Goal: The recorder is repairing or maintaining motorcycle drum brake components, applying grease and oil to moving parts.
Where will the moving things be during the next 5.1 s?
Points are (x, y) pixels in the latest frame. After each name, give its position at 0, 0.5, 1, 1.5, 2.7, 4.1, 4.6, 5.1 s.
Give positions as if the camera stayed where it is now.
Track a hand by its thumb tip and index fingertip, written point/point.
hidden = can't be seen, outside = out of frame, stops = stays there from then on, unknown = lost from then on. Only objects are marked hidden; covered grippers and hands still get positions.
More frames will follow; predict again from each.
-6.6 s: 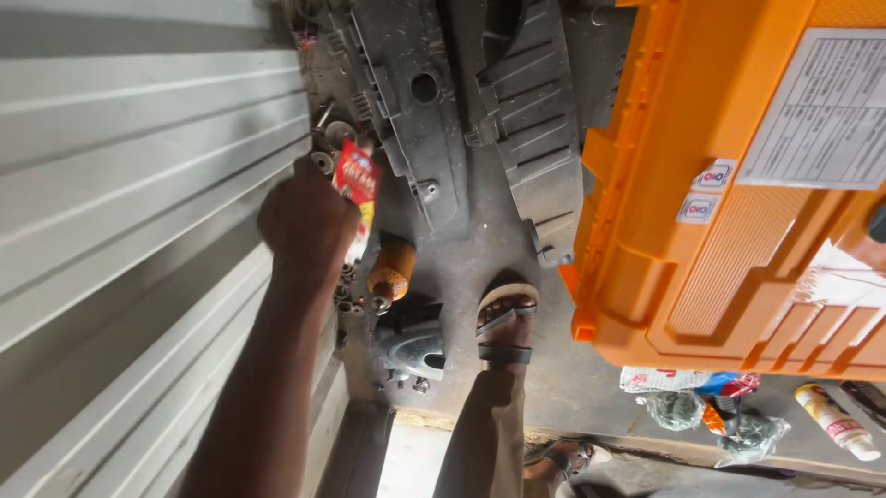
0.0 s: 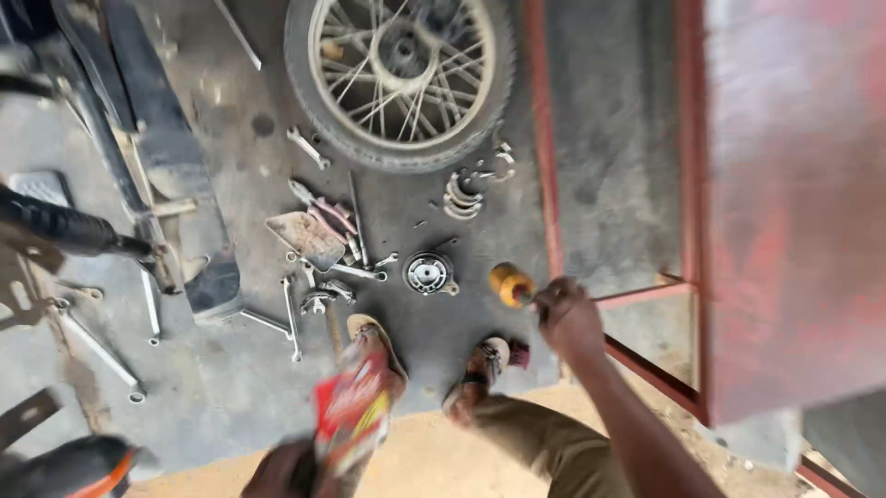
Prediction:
red grease pouch: (352, 408) (384, 241) (368, 272) (353, 297) (360, 311) (386, 320) (417, 325) (397, 322)
orange oil bottle with spout: (511, 285) (498, 247) stops
round brake backing plate with lever: (429, 274) (429, 274) (429, 274) (429, 274) (429, 274) (429, 274) (429, 274) (416, 290)
small white pouch cap: hidden (370, 205) hidden hidden (377, 260) (468, 268) hidden hidden
left hand: (338, 436)/(328, 415) (379, 259)/(376, 252) (344, 269)/(330, 251) (368, 302)/(340, 279) (371, 283)/(357, 277) (380, 319)/(379, 312) (408, 300)/(399, 288) (368, 295)/(372, 290)
right hand: (538, 316)/(534, 312) (524, 251)/(528, 237) (384, 234)/(392, 224) (365, 270)/(377, 270) (371, 278)/(376, 273) (457, 278)/(458, 271) (457, 269)/(445, 257) (424, 279)/(433, 273)

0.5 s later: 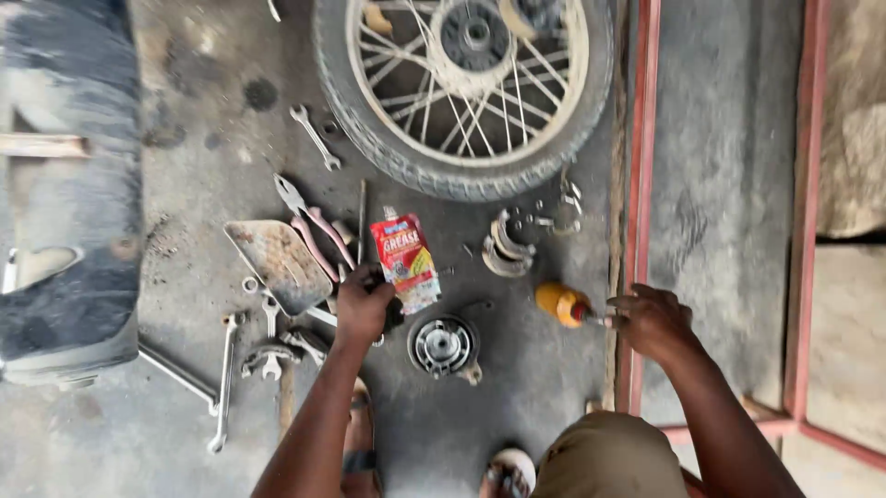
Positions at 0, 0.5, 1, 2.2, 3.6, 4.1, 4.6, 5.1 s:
red grease pouch: (406, 260) (382, 301) (344, 340) (350, 369) (378, 384) (424, 400) (394, 391) (394, 391)
round brake backing plate with lever: (443, 346) (443, 346) (443, 346) (443, 346) (443, 346) (443, 346) (432, 344) (352, 292)
small white pouch cap: (389, 212) hidden hidden (390, 288) (504, 326) hidden hidden hidden
left hand: (389, 288)/(387, 276) (338, 289)/(321, 256) (366, 354)/(326, 306) (377, 321)/(353, 308) (369, 379)/(369, 368) (414, 358)/(404, 337) (360, 340)/(366, 332) (315, 299)/(351, 271)
right hand: (606, 316)/(612, 297) (417, 245)/(430, 233) (373, 297)/(390, 302) (383, 313)/(390, 306) (496, 337)/(498, 327) (495, 324)/(480, 304) (455, 331)/(469, 323) (447, 356)/(458, 317)

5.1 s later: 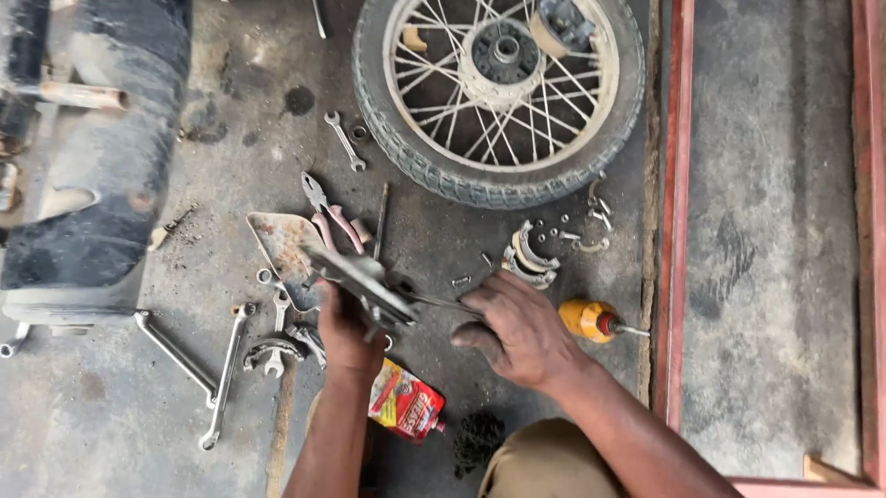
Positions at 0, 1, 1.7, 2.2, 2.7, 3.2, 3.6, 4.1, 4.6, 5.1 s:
orange oil bottle with spout: (588, 320) (588, 320) (594, 313) (656, 174) (643, 156) (632, 157) (610, 175) (600, 212) (572, 289) (550, 308)
round brake backing plate with lever: (360, 285) (354, 278) (431, 284) (460, 253) (468, 252) (464, 255) (457, 263) (452, 255) (445, 261) (441, 255)
left hand: (320, 284)/(362, 263) (381, 290)/(398, 312) (428, 313)/(433, 326) (434, 262)/(469, 281) (436, 261)/(473, 283) (431, 261)/(467, 286) (426, 269)/(457, 297) (399, 261)/(435, 289) (425, 268)/(437, 300) (430, 269)/(423, 295)
right hand: (450, 349)/(465, 306) outside (566, 323)/(604, 304) (650, 192)/(609, 186) (625, 188)/(576, 185) (625, 179)/(580, 172) (602, 191)/(562, 191) (591, 241)/(614, 177) (583, 323)/(579, 247) (544, 342)/(557, 285)

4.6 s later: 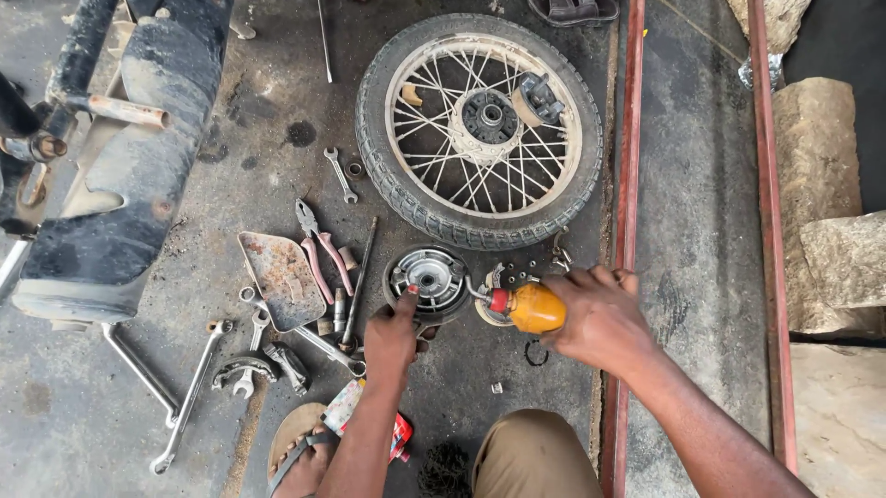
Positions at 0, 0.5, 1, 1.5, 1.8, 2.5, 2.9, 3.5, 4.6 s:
orange oil bottle with spout: (540, 308) (519, 327) (518, 330) (516, 335) (520, 336) (539, 321) (568, 271) (555, 266) (567, 331)
round brake backing plate with lever: (428, 282) (425, 277) (425, 278) (426, 281) (418, 282) (427, 289) (435, 275) (451, 281) (375, 267)
left hand: (413, 286)/(419, 317) (418, 286)/(407, 311) (417, 289)/(406, 318) (416, 290)/(404, 318) (408, 287)/(406, 322) (409, 293)/(416, 318) (422, 308)/(394, 317) (438, 312)/(412, 309) (362, 284)/(364, 300)
right hand: (547, 340)/(546, 275) (513, 357)/(525, 309) (511, 357)/(524, 319) (509, 361)/(526, 320) (510, 361)/(529, 318) (534, 361)/(543, 306) (599, 307)/(570, 248) (586, 278)/(550, 245) (552, 341)/(587, 326)

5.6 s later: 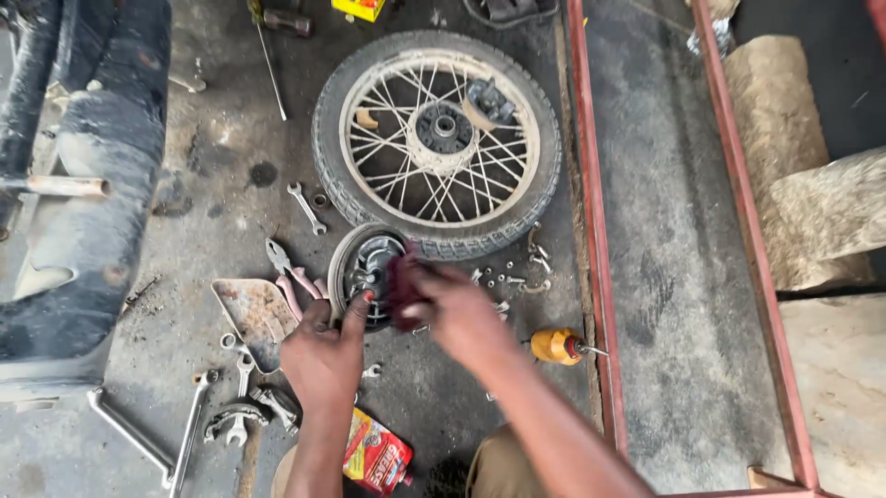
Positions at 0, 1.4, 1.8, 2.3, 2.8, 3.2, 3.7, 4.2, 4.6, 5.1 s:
round brake backing plate with lever: (371, 277) (330, 298) (344, 306) (349, 300) (338, 302) (329, 338) (344, 349) (379, 392) (422, 404) (424, 399)
maroon rag: (404, 290) (415, 264) (349, 286) (372, 335) (427, 341) (481, 404) stops
black stringy rag: (450, 479) (450, 479) (450, 479) (450, 479) (450, 479) (437, 489) (468, 470) (461, 428) (470, 434) (476, 399)
left hand: (365, 299)/(327, 311) (351, 326)/(353, 348) (355, 328)/(364, 350) (350, 324)/(364, 341) (321, 321)/(349, 345) (310, 361)/(343, 373) (320, 372)/(349, 383) (361, 416)/(392, 417) (402, 430)/(442, 440) (425, 419)/(457, 431)
right hand: (426, 307)/(420, 275) (409, 277)/(407, 267) (370, 311)/(359, 302) (384, 307)/(385, 312) (443, 353)/(451, 337) (483, 446)/(483, 408) (466, 425)/(476, 402) (470, 393)/(477, 372) (463, 422)/(449, 411) (478, 370)/(479, 369)

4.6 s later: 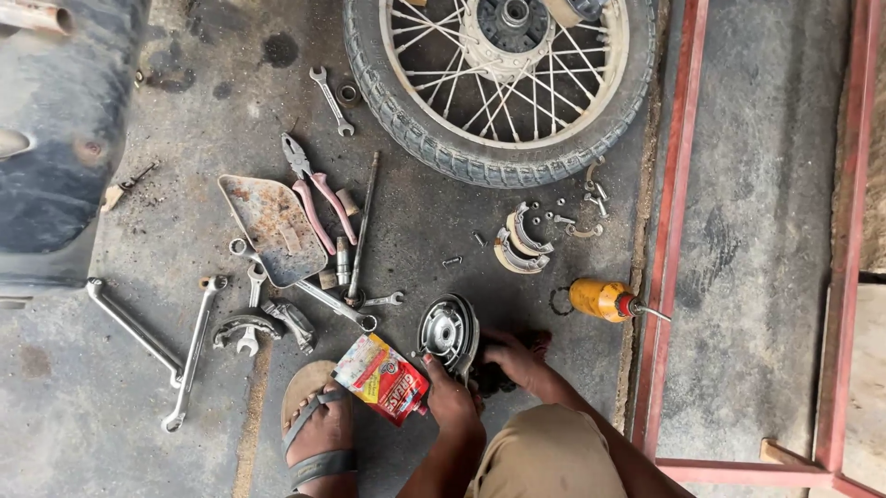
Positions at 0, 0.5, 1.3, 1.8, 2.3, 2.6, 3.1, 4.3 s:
round brake backing plate with lever: (448, 335) (449, 328) (455, 310) stops
black stringy rag: (494, 371) (506, 337) (551, 368) (510, 384) (495, 391) (506, 385) (500, 394) hidden
left hand: (425, 358)/(465, 373) (447, 348)/(478, 364) (519, 343)/(516, 343) (519, 402)/(507, 384) (503, 408)/(495, 384) (508, 406)/(500, 382) (489, 395)/(485, 399) (546, 333)/(508, 289)
right hand: (486, 356)/(471, 343) (510, 307)/(509, 305) (554, 344)/(549, 341) (535, 317)/(543, 306) (511, 291)/(516, 277) (506, 294)/(505, 273) (513, 289)/(511, 273) (541, 338)/(529, 331)

